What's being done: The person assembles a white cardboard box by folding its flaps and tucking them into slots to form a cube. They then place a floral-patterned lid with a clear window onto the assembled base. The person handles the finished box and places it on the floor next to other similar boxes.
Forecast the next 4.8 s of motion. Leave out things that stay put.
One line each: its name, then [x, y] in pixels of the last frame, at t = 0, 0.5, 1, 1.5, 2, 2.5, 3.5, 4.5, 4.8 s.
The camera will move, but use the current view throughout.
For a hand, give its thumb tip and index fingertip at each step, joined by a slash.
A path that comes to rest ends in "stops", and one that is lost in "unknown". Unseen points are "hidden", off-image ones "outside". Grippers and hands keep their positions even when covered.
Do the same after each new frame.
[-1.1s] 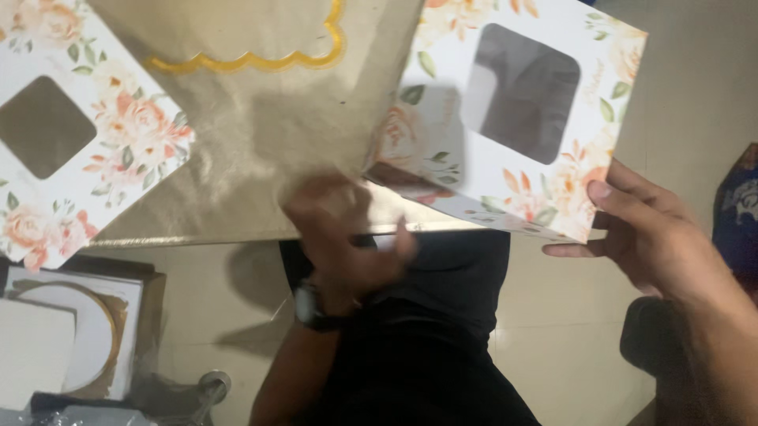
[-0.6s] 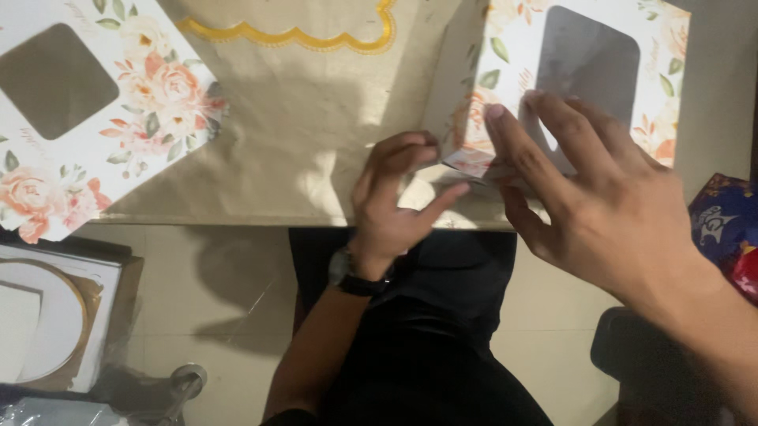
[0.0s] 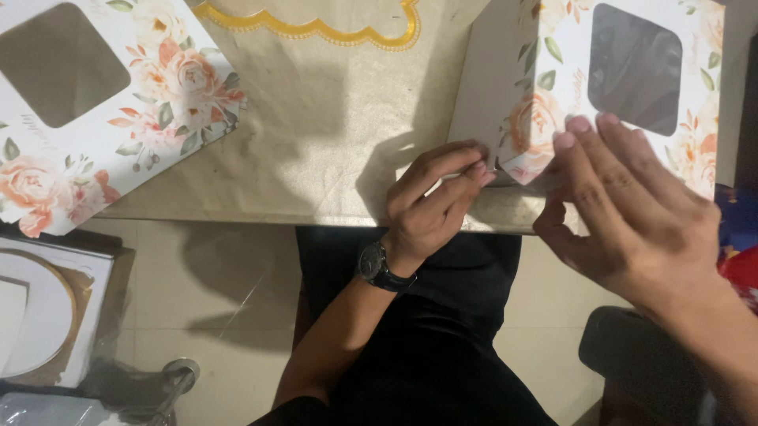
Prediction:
white cardboard box with floral window lid: [614, 85] [636, 86] [650, 88] [637, 87] [658, 90] outside outside [666, 356] [670, 282]
left hand: [489, 176]/[483, 170] [488, 150]/[482, 110] outside outside [562, 161]/[553, 100] [543, 178]/[525, 106] [632, 338]/outside [730, 208]/outside [686, 204]/[715, 183]
right hand: [555, 188]/[557, 135] [543, 200]/[561, 153] [719, 154]/[665, 130] unknown

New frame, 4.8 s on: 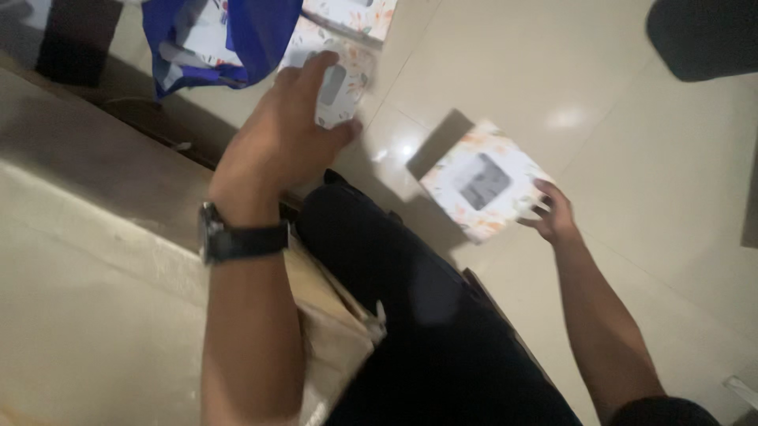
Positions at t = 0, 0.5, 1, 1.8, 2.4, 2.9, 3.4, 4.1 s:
white cardboard box with floral window lid: [486, 181] [396, 90] [353, 79] [366, 62] [361, 79] [287, 41] [276, 66] [211, 163]
left hand: [352, 135]/[327, 66] [345, 118]/[326, 51] [337, 116]/[319, 64] [313, 103]/[298, 51] [328, 130]/[311, 85] [328, 141]/[308, 100] [318, 146]/[308, 121] [268, 167]/[271, 155]
right hand: [541, 186]/[536, 182] [432, 156]/[436, 159] [394, 155]/[396, 153] [421, 165]/[422, 168] [429, 128]/[438, 132] [419, 107]/[422, 106] [340, 97]/[346, 104] [435, 245]/[443, 246]

